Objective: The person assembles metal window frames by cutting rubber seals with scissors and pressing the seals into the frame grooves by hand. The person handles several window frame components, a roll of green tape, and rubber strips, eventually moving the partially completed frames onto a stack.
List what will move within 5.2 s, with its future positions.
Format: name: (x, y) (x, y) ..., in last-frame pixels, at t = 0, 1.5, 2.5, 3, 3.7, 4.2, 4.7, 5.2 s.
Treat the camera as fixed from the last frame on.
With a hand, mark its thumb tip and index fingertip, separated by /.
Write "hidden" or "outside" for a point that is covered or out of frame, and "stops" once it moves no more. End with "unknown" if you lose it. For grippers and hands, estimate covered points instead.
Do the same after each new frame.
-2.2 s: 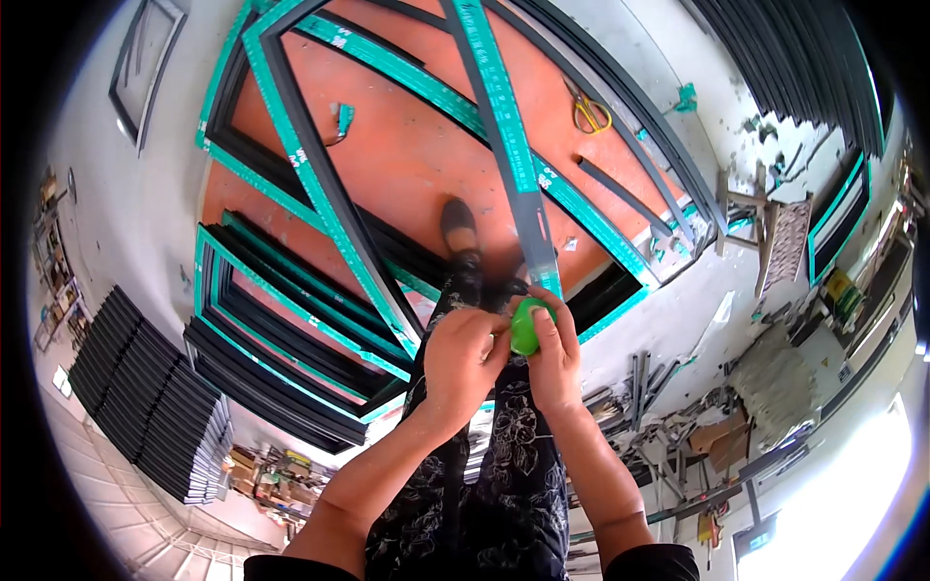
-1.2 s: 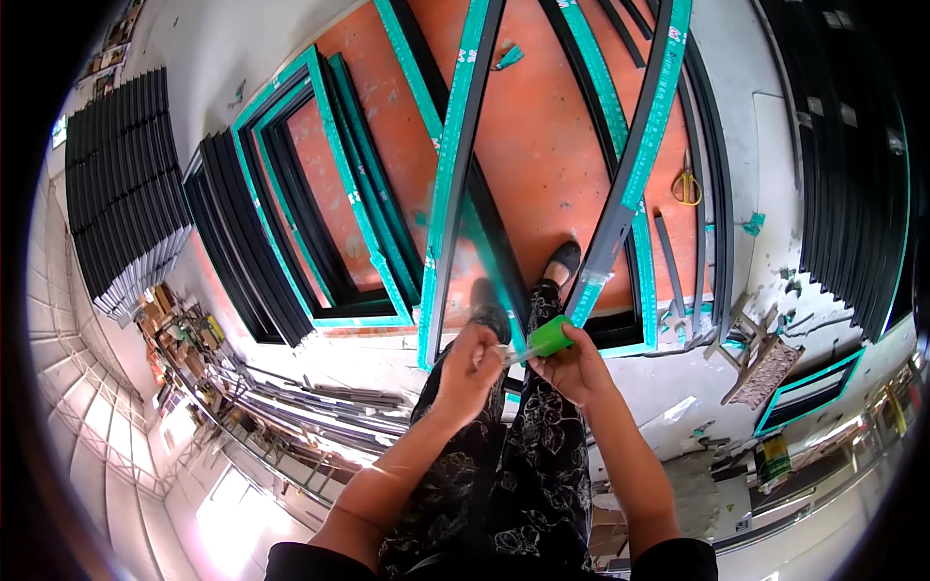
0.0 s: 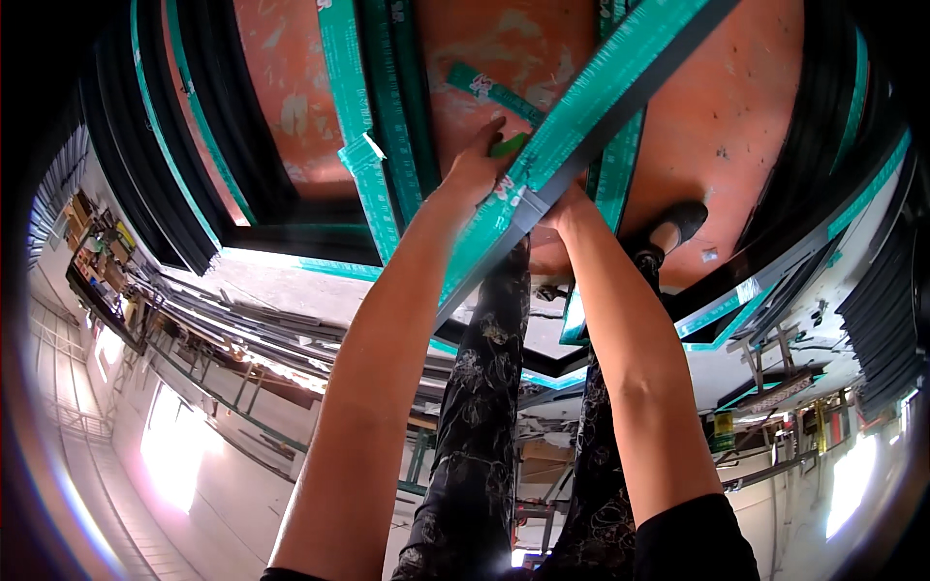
green tape roll: (509, 145) (553, 240) (487, 214) (438, 197) (528, 210) (519, 232) (504, 267) (580, 228)
long black window frame with teal film: (683, 189) (683, 189) (683, 189) (683, 189) (683, 189) (683, 189) (683, 189) (724, 199)
left hand: (511, 144)/(499, 120) (492, 207)/(488, 192) (524, 144)/(520, 146) (443, 193)/(442, 182) (458, 152)/(464, 150) (495, 121)/(497, 130) (496, 233)/(487, 237) (541, 206)/(469, 149)
right hand: (538, 144)/(515, 150) (568, 230)/(553, 228) (530, 167)/(516, 171) (555, 217)/(542, 230) (539, 198)/(525, 202) (524, 155)/(508, 157) (486, 292)/(512, 226) (559, 234)/(582, 222)

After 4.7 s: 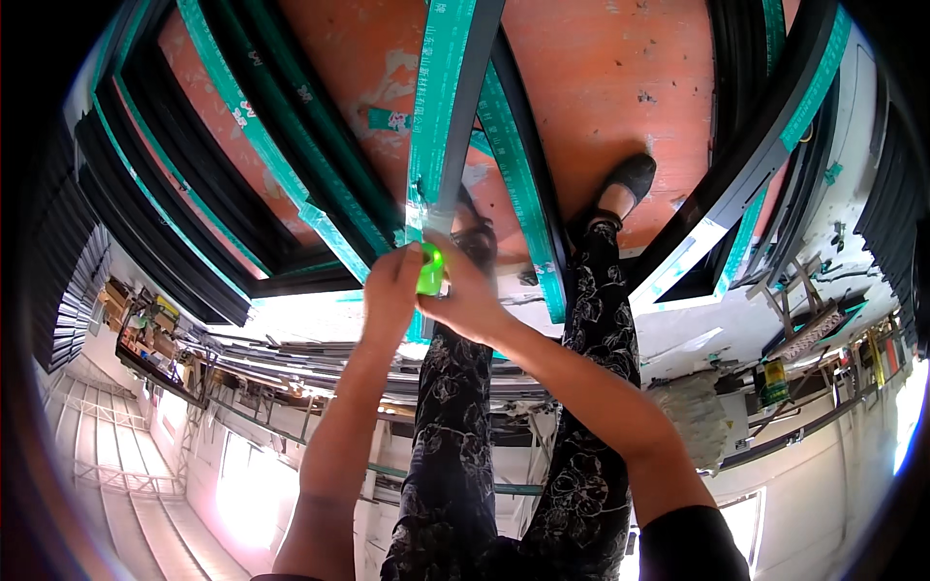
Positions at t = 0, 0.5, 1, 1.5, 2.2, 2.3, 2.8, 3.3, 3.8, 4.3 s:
green tape roll: (430, 272) (507, 218) (468, 395) (686, 156) (662, 154) stops
long black window frame with teal film: (599, 145) (599, 152) (600, 153) (647, 73) stops
left hand: (413, 247)/(418, 249) (468, 209)/(394, 182) (453, 197)/(394, 190) (451, 218)/(425, 198) (380, 301)/(378, 289) (390, 334)/(385, 322) (521, 432)/(514, 417) (500, 459)/(497, 433) (486, 457)/(482, 430) (491, 436)/(489, 423)
right hand: (415, 294)/(426, 237) (480, 230)/(507, 213) (456, 405)/(461, 360) (692, 128)/(686, 124) (668, 231)/(665, 231) (675, 258)/(671, 256) (703, 337)/(699, 331) (639, 411)/(638, 401) (705, 410)/(705, 398) (731, 347)/(724, 335)

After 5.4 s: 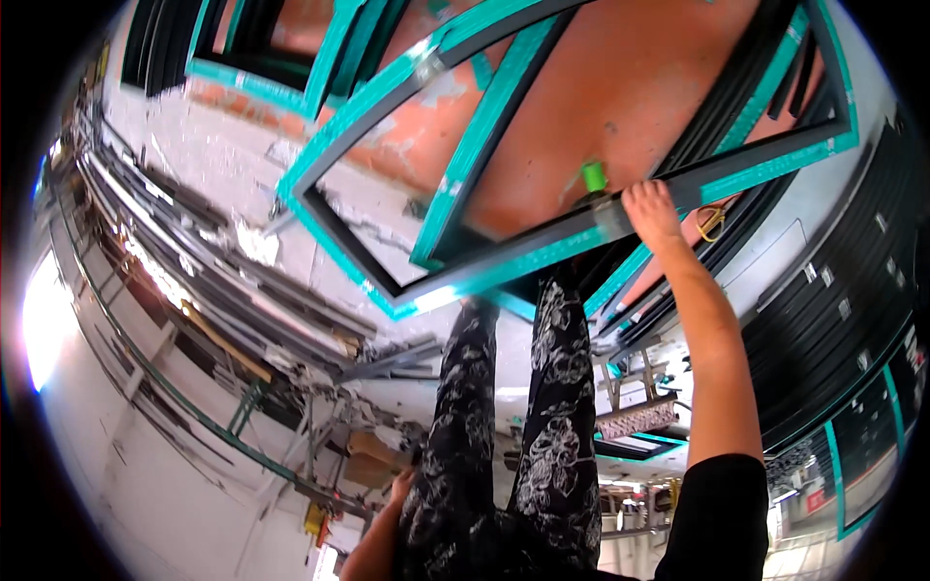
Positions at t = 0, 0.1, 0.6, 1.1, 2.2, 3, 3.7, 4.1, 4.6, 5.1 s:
long black window frame with teal film: (559, 145) (558, 147) (528, 274) (479, 318) hidden hidden hidden hidden hidden (879, 399)
left hand: (415, 472)/(418, 470) (418, 467)/(420, 465) (412, 438)/(423, 434) (413, 446)/(426, 442) unknown
right hand: (634, 205)/(633, 198) (644, 211)/(643, 205) (600, 403)/(599, 362) (519, 425)/(546, 378) unknown

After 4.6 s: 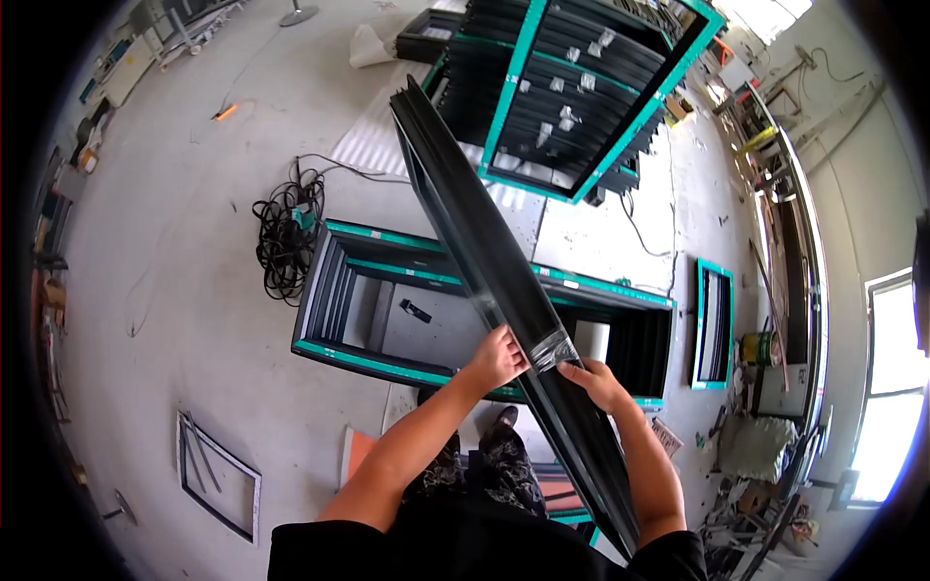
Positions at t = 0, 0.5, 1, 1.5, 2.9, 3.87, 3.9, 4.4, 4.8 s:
long black window frame with teal film: (520, 327) (555, 347) (527, 359) (554, 377) (740, 353) (556, 350) (557, 353) (552, 345) (539, 344)
left hand: (515, 325)/(530, 333) (505, 368)/(505, 376) (498, 321)/(493, 326) (493, 289)/(481, 280) (792, 296)/(797, 242) (549, 290)/(550, 269) (551, 291)/(552, 269) (534, 286)/(532, 264) (442, 404)/(447, 367)
right hand: (562, 364)/(564, 373) (620, 395)/(638, 370) (605, 454)/(629, 402) (667, 508)/(714, 456) (663, 471)/(664, 457) (516, 418)/(507, 423) (518, 417)/(510, 423) (518, 416)/(512, 423) (562, 424)/(554, 438)

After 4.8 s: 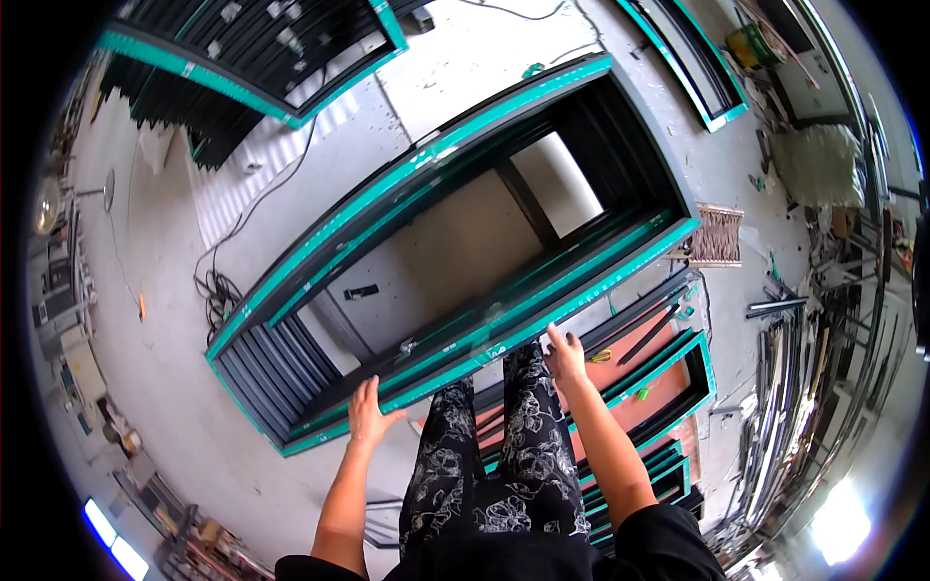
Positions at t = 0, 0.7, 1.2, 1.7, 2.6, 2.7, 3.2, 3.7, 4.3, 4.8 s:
long black window frame with teal film: (450, 254) (409, 275) (403, 272) (384, 299) (374, 302) (379, 303) (398, 283) (668, 417) stops
left hand: (401, 412)/(373, 376) (390, 417)/(379, 404) (381, 422)/(371, 406) (389, 410)/(388, 397) (379, 397)/(380, 387) (390, 401)/(387, 390) (425, 393)/(402, 369) (447, 346)/(445, 353) (434, 341)/(432, 345) (416, 335)/(404, 351)
right hand: (550, 329)/(564, 333) (549, 299)/(552, 304) (541, 301)/(547, 308) (530, 345)/(516, 304) (528, 332)/(516, 303) (531, 328)/(519, 300) (500, 345)/(493, 310) (497, 306)/(519, 303) (498, 294)/(510, 296) (509, 301)/(511, 300)

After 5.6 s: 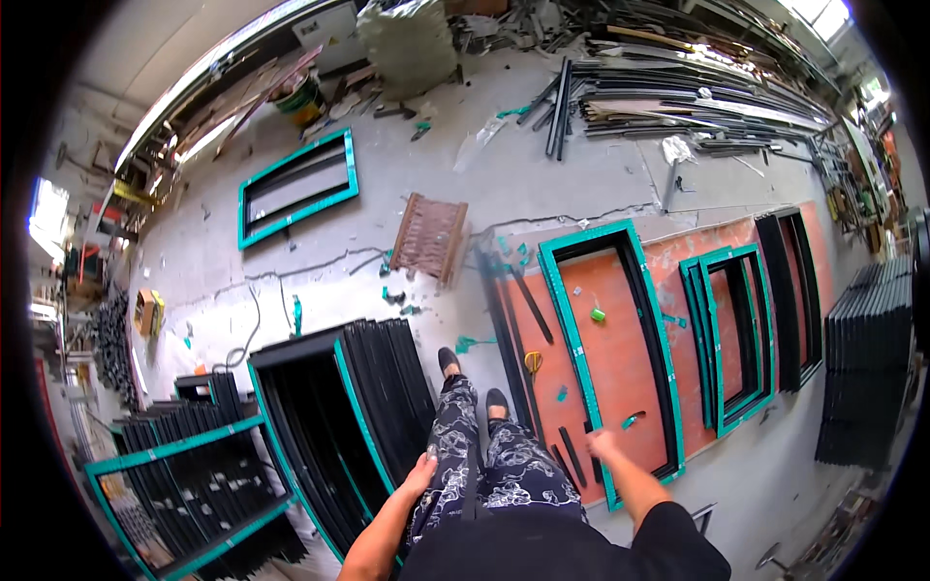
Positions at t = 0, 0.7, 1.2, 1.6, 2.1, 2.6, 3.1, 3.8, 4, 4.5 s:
left hand: (407, 470)/(402, 465) (405, 359)/(395, 358) (442, 244)/(434, 248) (494, 135)/(490, 136) (525, 76)/(516, 78) (538, 86)/(530, 84) (571, 100)/(571, 102) (655, 137)/(655, 139) (668, 150)/(666, 149) (672, 166)/(663, 156)
right hand: (554, 441)/(555, 445) (522, 342)/(524, 346) (544, 244)/(545, 251) (568, 192)/(565, 196) (554, 232)/(548, 231) (477, 196)/(470, 202) (526, 213)/(518, 210) (606, 204)/(598, 207) (641, 201)/(632, 204) (656, 169)/(644, 163)

